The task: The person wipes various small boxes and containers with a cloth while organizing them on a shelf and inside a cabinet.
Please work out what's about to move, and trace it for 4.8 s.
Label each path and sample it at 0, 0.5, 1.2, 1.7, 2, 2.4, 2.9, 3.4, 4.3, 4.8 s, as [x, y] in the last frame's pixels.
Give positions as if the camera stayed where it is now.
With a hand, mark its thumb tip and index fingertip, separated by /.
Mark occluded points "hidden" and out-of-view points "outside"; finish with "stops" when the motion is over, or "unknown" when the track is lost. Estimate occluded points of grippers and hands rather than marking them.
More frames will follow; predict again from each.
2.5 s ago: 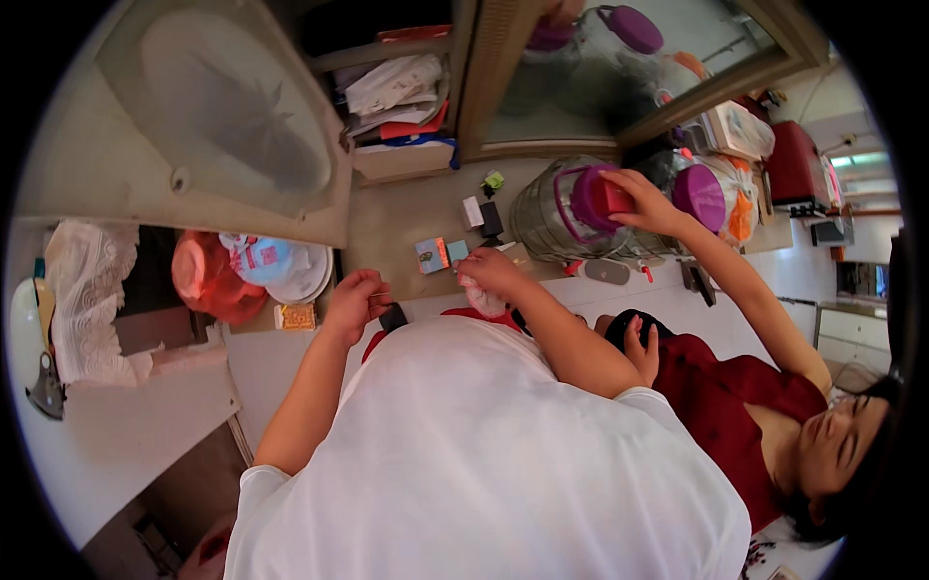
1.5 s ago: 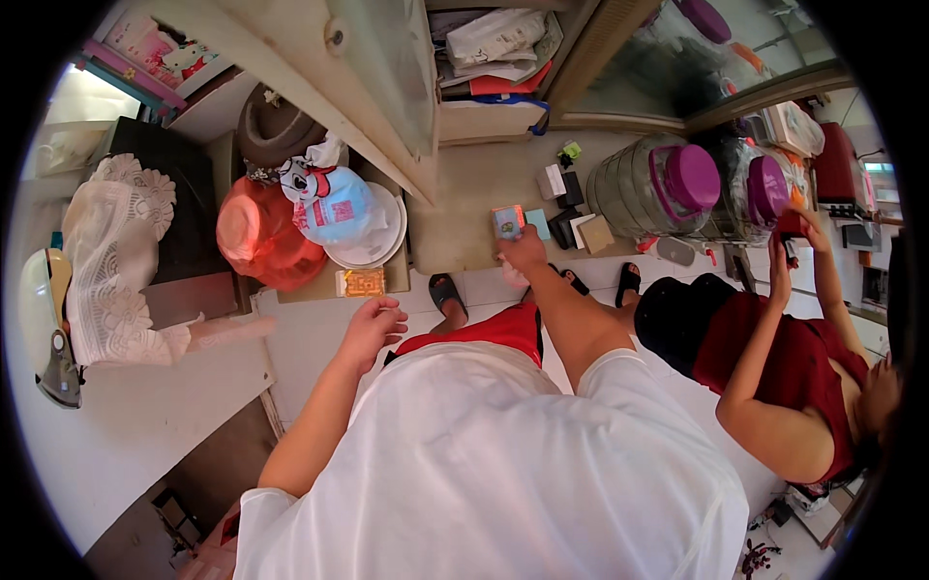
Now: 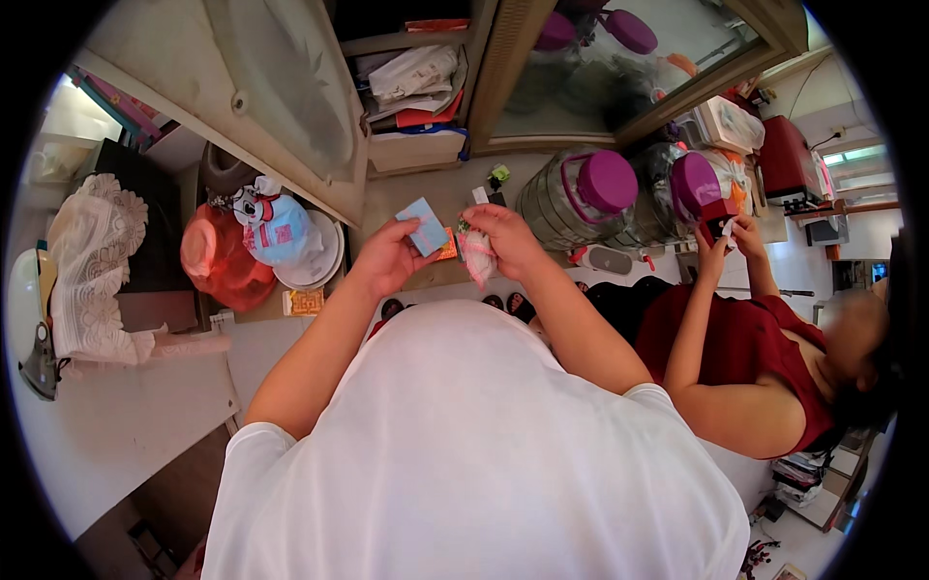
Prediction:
light blue gift box: [422, 226] [422, 234] [429, 239] [428, 240] [427, 237] [425, 239] [424, 241] [423, 242] stops
left hand: [415, 217]/[426, 210] [418, 220]/[428, 217] [430, 225]/[439, 221] stops

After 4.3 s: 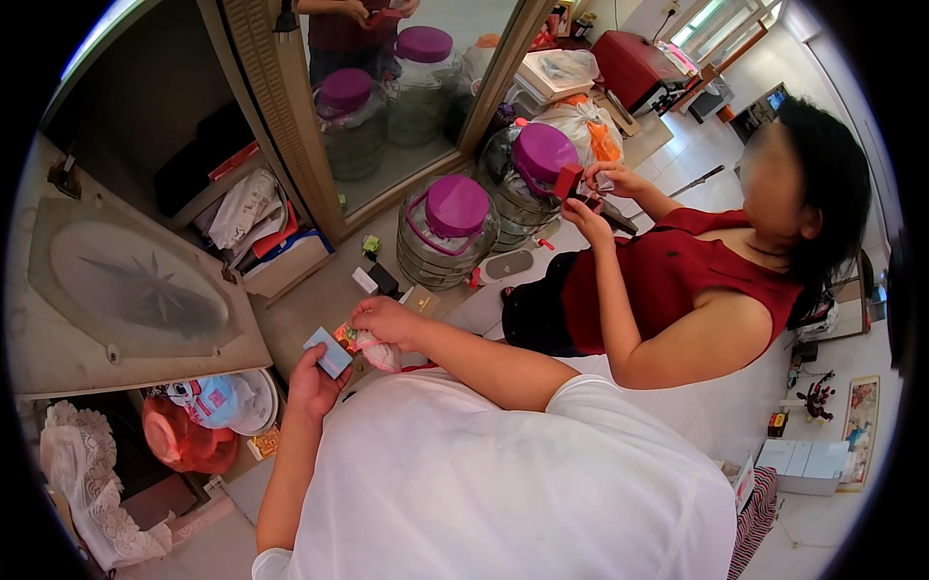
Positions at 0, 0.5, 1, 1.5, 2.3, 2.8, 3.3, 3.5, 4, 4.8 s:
pink and white cloth: [377, 351] [377, 351] [376, 350] [392, 351] [376, 347] [316, 361] [339, 307] [312, 335] [325, 312] [340, 334]
light blue gift box: [328, 352] [325, 355] [323, 358] [321, 392] [308, 408] [314, 377] [322, 340] [320, 336] [314, 325] [335, 352]
right hand: [351, 320]/[352, 322] [351, 319]/[352, 321] [354, 320]/[352, 321] [371, 323]/[370, 326] [371, 314]/[374, 317] [310, 329]/[311, 331] [336, 284]/[331, 274] [310, 324]/[303, 287] [325, 300]/[319, 285] [320, 313]/[320, 304]

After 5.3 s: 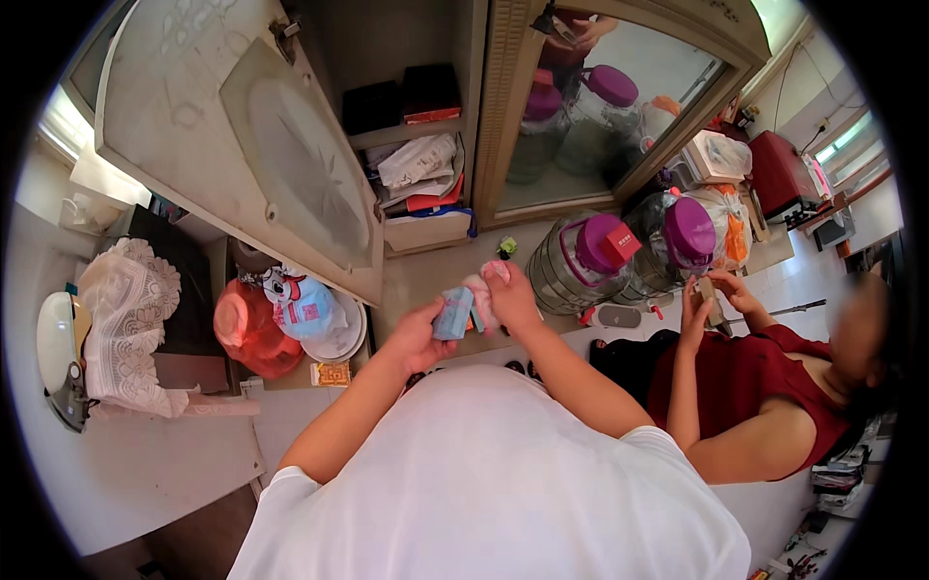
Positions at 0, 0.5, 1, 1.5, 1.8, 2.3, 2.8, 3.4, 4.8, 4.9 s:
pink and white cloth: [485, 296] [495, 352] [482, 365] [491, 366] [449, 317] [384, 166] [417, 155] [421, 155] [514, 373] [506, 369]
light blue gift box: [453, 313] [436, 306] [446, 324] [477, 333] [438, 265] [374, 106] [372, 94] stops
left hand: [443, 298]/[458, 301] [432, 306]/[433, 297] [435, 325]/[433, 316] [392, 358]/[394, 355] [377, 368]/[380, 365] [373, 361]/[375, 357] [370, 362]/[372, 359] [371, 363]/[372, 359] [375, 371]/[375, 368] [372, 373]/[371, 369]
right hand: [487, 267]/[483, 265] [465, 307]/[472, 323] [457, 330]/[467, 344] [479, 336]/[479, 344] [448, 278]/[446, 288] [382, 116]/[381, 131] [418, 104]/[452, 96] [423, 112]/[439, 98] [500, 344]/[502, 347] [494, 340]/[496, 344]

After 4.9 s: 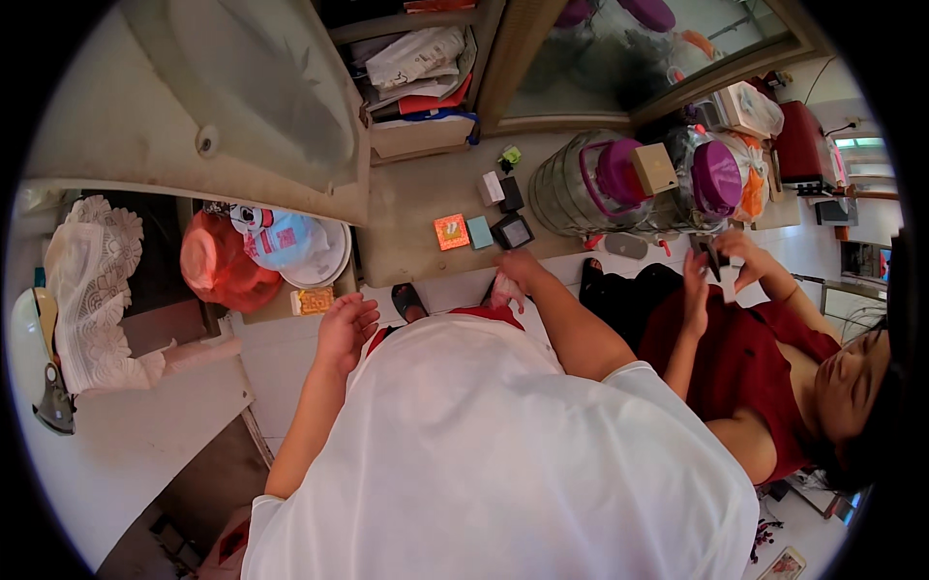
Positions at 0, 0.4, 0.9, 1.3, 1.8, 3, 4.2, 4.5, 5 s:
pink and white cloth: [507, 291] [490, 232] [431, 42] [435, 36] [464, 181] [541, 286] [550, 296] [552, 295] [549, 282]
dark gray box with thin silver lettering: outside outside outside outside [459, 96] [534, 220] [549, 235] [552, 234] [551, 224]
flat red and orange box: [440, 6] [440, 6] [440, 6] [440, 6] [440, 6] outside outside outside outside
left hand: [363, 297]/[362, 292] [359, 305]/[359, 299] [362, 289]/[360, 282] [357, 273]/[358, 268] [379, 276]/[392, 264] outside outside outside outside/[452, 1]
right hand: [497, 259]/[498, 263] [486, 193]/[487, 193] outside outside [481, 103]/[486, 101] [552, 225]/[550, 217] [564, 239]/[561, 230] [568, 238]/[565, 229] [563, 225]/[560, 218]

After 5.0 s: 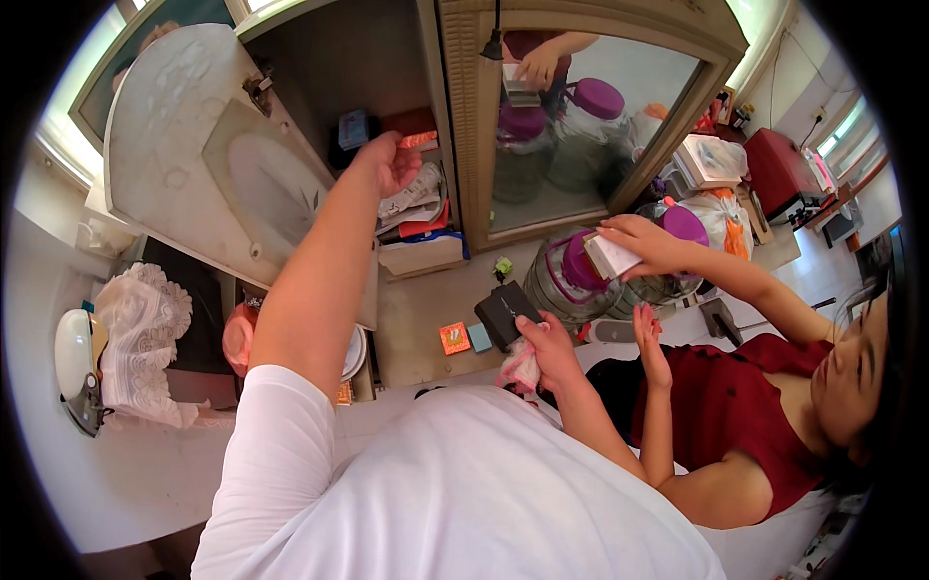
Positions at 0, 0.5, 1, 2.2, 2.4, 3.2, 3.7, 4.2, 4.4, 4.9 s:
pink and white cloth: [520, 365] [468, 270] [402, 176] [412, 179] [418, 179] [445, 240] [489, 331] [509, 360] [501, 362] [521, 375]
light blue gift box: [353, 128] [353, 128] [353, 128] [345, 107] [706, 314] stops
dark gray box with thin silver lettering: [509, 315] [442, 200] [405, 120] [411, 117] stops
black box with gold lettering: [345, 148] [345, 148] [345, 148] [346, 139] [347, 143] [347, 135] [365, 175] [423, 265] [449, 298] [498, 326]
left hand: [400, 133]/[413, 141] [386, 163]/[394, 164] [376, 155]/[380, 150] [371, 144]/[378, 151] [372, 150]/[377, 160] [354, 136]/[381, 145] [377, 187]/[403, 192] [421, 274]/[434, 269] [451, 310]/[450, 293] [475, 296]/[515, 316]
right hand: [521, 314]/[526, 310] [471, 203]/[457, 217] [403, 131]/[398, 140] [375, 141]/[388, 137] [396, 145]/[414, 140] [425, 197]/[426, 200] [471, 294]/[471, 298] [505, 322]/[502, 320] [490, 320]/[512, 292] [502, 365]/[538, 306]

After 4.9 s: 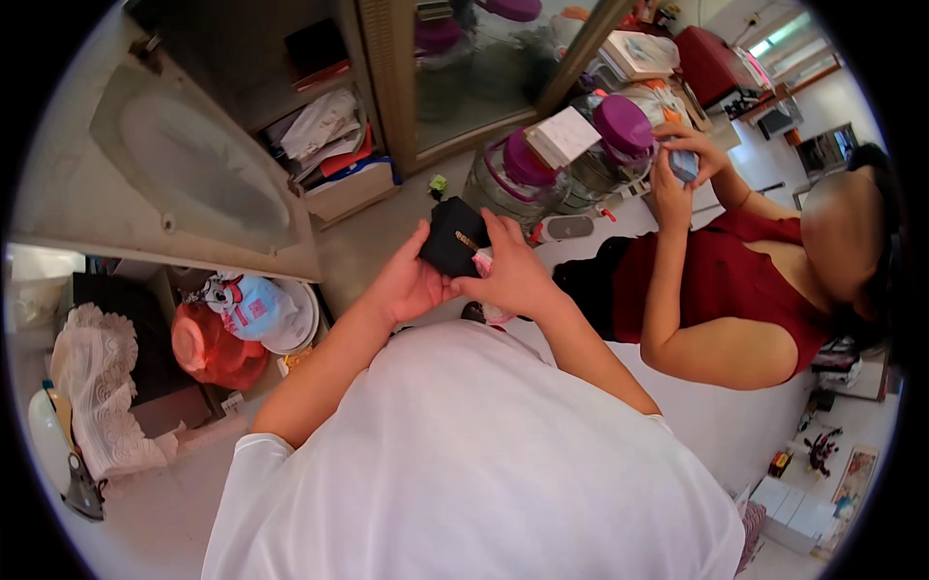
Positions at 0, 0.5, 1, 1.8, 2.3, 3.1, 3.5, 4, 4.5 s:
pink and white cloth: [489, 287] [521, 286] [546, 290] [557, 318] [558, 325] [544, 317] [543, 293] [528, 286] [517, 299]
black box with gold lettering: [456, 238] [497, 240] [515, 233] [525, 231] [534, 236] [518, 235] [519, 238] [512, 233] [509, 233]
left hand: [420, 215]/[467, 227] [473, 218]/[508, 229] [492, 211]/[528, 225] [506, 204]/[550, 231] [512, 204]/[557, 233] [496, 202]/[540, 231] [494, 204]/[532, 231] [488, 202]/[527, 228] [492, 218]/[510, 227]
right hand: [467, 282]/[489, 211] [498, 280]/[530, 220] [528, 267]/[566, 214] [589, 279]/[582, 257] [586, 289]/[581, 264] [569, 278]/[568, 246] [524, 276]/[567, 219] [508, 274]/[549, 214] [532, 239]/[540, 236]

